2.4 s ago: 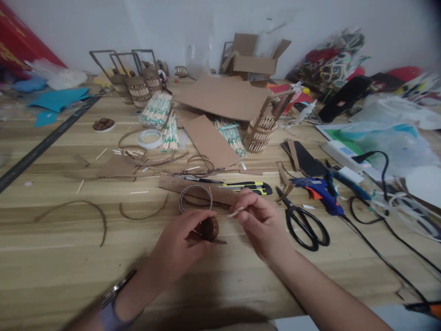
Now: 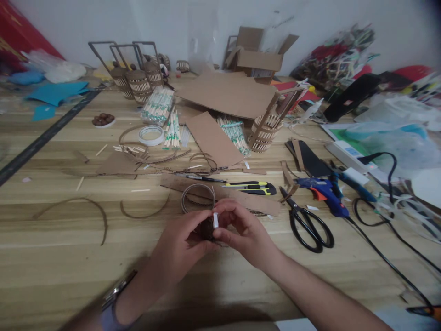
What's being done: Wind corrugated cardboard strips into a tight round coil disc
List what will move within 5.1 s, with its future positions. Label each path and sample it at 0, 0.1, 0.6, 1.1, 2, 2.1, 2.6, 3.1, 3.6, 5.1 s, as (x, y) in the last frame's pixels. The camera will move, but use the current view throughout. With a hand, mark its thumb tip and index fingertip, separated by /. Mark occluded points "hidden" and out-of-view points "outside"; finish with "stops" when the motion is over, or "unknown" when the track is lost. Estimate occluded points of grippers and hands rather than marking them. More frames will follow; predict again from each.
left hand: (213, 240)/(217, 214) (210, 240)/(217, 215) (210, 240)/(217, 218) (206, 241)/(214, 211) (200, 232)/(206, 213) (202, 232)/(205, 214) (201, 234)/(206, 216) (201, 235)/(207, 216) (202, 235)/(209, 217) (201, 234)/(204, 217)
right hand: (212, 231)/(213, 215) (211, 232)/(213, 212) (215, 229)/(211, 227) (211, 233)/(208, 223) (219, 225)/(213, 227) (218, 225)/(213, 228) (218, 226)/(214, 231) (219, 226)/(214, 232) stops

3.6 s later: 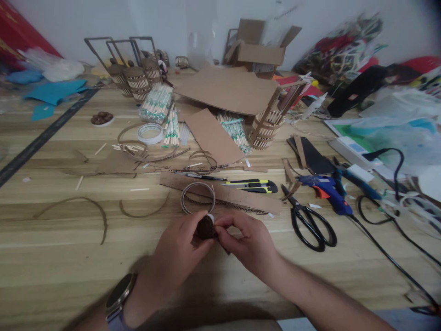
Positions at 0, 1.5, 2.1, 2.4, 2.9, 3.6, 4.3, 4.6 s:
round corrugated cardboard coil: (205, 227) (206, 226) (211, 234) (208, 232) (197, 216) (207, 220) (194, 208) (201, 220)
short white piece of tape: (212, 218) (211, 218) (222, 217) (236, 199) hidden hidden (205, 230) (205, 230)
left hand: (202, 234)/(208, 216) (201, 232)/(204, 216) (204, 241)/(214, 222) (206, 240)/(210, 221) (202, 223)/(197, 206) (207, 219)/(204, 204) (195, 208)/(192, 200) (202, 218)/(199, 207)
right hand: (221, 226)/(215, 232) (222, 226)/(217, 230) (235, 213)/(233, 217) (244, 200)/(240, 205) (222, 221)/(212, 215) (213, 225)/(211, 235) (219, 230)/(216, 239) (225, 225)/(219, 232)

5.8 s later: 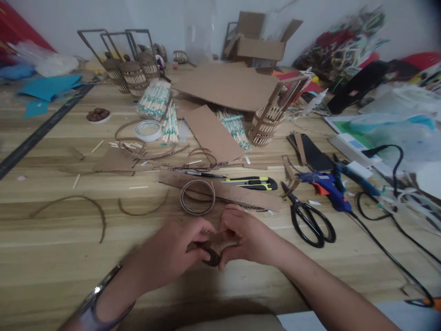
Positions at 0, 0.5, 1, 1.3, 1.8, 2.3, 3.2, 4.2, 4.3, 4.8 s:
round corrugated cardboard coil: (209, 255) (208, 252) (211, 224) (212, 224) (204, 222) (212, 179) (219, 244) (212, 216) stops
long corrugated cardboard strip: (227, 200) (227, 200) (227, 200) (227, 200) (227, 200) (226, 203) (277, 204) (275, 212) (275, 211) (277, 208)
left hand: (207, 255)/(214, 238) (212, 240)/(215, 232) (212, 231)/(214, 227) (213, 228)/(214, 227) (204, 222)/(207, 213) (212, 179)/(212, 179) (218, 247)/(220, 239) (217, 221)/(221, 210) stops
right hand: (210, 269)/(227, 240) (219, 249)/(213, 239) (218, 226)/(224, 229) (217, 226)/(223, 232) (224, 207)/(220, 210) (222, 212)/(218, 220) (237, 222)/(217, 209) (228, 216)/(221, 207) (227, 220)/(221, 211) (224, 222)/(219, 215)

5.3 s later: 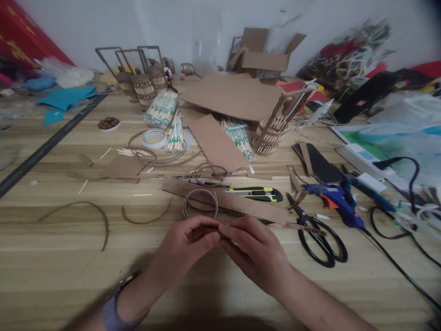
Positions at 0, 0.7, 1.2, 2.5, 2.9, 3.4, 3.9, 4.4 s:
round corrugated cardboard coil: (211, 233) (216, 240) (214, 229) (214, 234) (217, 241) (216, 244) (209, 237) (207, 223)
long corrugated cardboard strip: (281, 225) (276, 227) (264, 223) (248, 219) (254, 219) (251, 208) (249, 208) (262, 275)
left hand: (221, 236)/(222, 227) (215, 240)/(206, 226) (223, 244)/(212, 216) (221, 248)/(211, 212) (213, 260)/(218, 217) (217, 265)/(218, 214) (215, 244)/(214, 221) (213, 239)/(215, 210)
right hand: (224, 239)/(218, 230) (225, 247)/(218, 230) (227, 238)/(217, 234) (228, 236)/(221, 232) (230, 238)/(222, 235) (231, 236)/(226, 236) (232, 246)/(219, 234) (225, 236)/(227, 238)

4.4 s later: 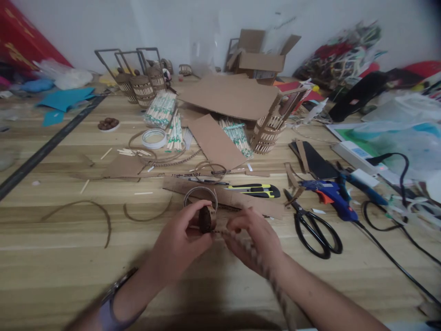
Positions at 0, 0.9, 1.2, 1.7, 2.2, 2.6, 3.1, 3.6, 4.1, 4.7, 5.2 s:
round corrugated cardboard coil: (207, 219) (204, 219) (205, 228) (207, 253) (209, 262) (203, 243) (206, 245) (206, 243) (204, 244) (210, 229) (212, 230)
long corrugated cardboard strip: (258, 258) (247, 270) (243, 277) (245, 296) (244, 306) (248, 289) (251, 290) (253, 290) (249, 295) (251, 281) (251, 281)
thin roll of double-sided tape: (201, 201) (201, 201) (201, 206) (204, 212) (214, 218) (204, 205) (206, 208) (206, 208) (207, 207) (198, 199) (198, 199)
short white piece of tape: hidden hidden hidden hidden hidden (230, 202) (224, 198) (227, 206) (247, 186) (229, 226) (225, 231)
left hand: (214, 233)/(214, 206) (209, 234)/(212, 206) (211, 245)/(215, 210) (209, 275)/(221, 250) (198, 276)/(223, 247) (193, 254)/(216, 229) (196, 255)/(217, 230) (195, 252)/(218, 228) (194, 250)/(215, 228) (209, 237)/(221, 215) (210, 238)/(223, 217)
right hand: (225, 230)/(226, 232) (213, 218)/(210, 216) (217, 218)/(212, 217) (222, 221)/(213, 224) (236, 199)/(224, 194) (243, 195)/(235, 197) (233, 202)/(224, 199) (230, 202)/(228, 204) (254, 186)/(254, 189) (234, 230)/(232, 223) (225, 237)/(228, 227)

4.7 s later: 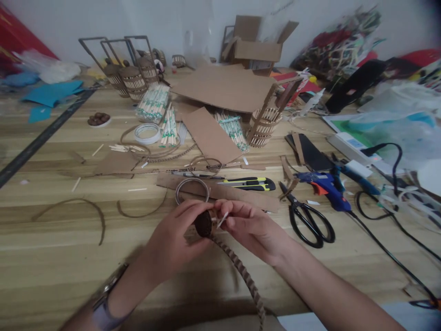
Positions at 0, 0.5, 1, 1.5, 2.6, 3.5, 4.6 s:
long corrugated cardboard strip: (245, 272) (245, 272) (246, 273) (247, 273) (252, 278) (243, 262) (246, 264)
short white piece of tape: (223, 220) (219, 224) (219, 221) (217, 219) hidden (211, 218) (213, 221)
right hand: (227, 223)/(226, 217) (219, 230)/(222, 221) (216, 231)/(222, 220) (215, 229)/(219, 216) (215, 221)/(219, 224) (217, 217)/(218, 218) (216, 218)/(216, 228)

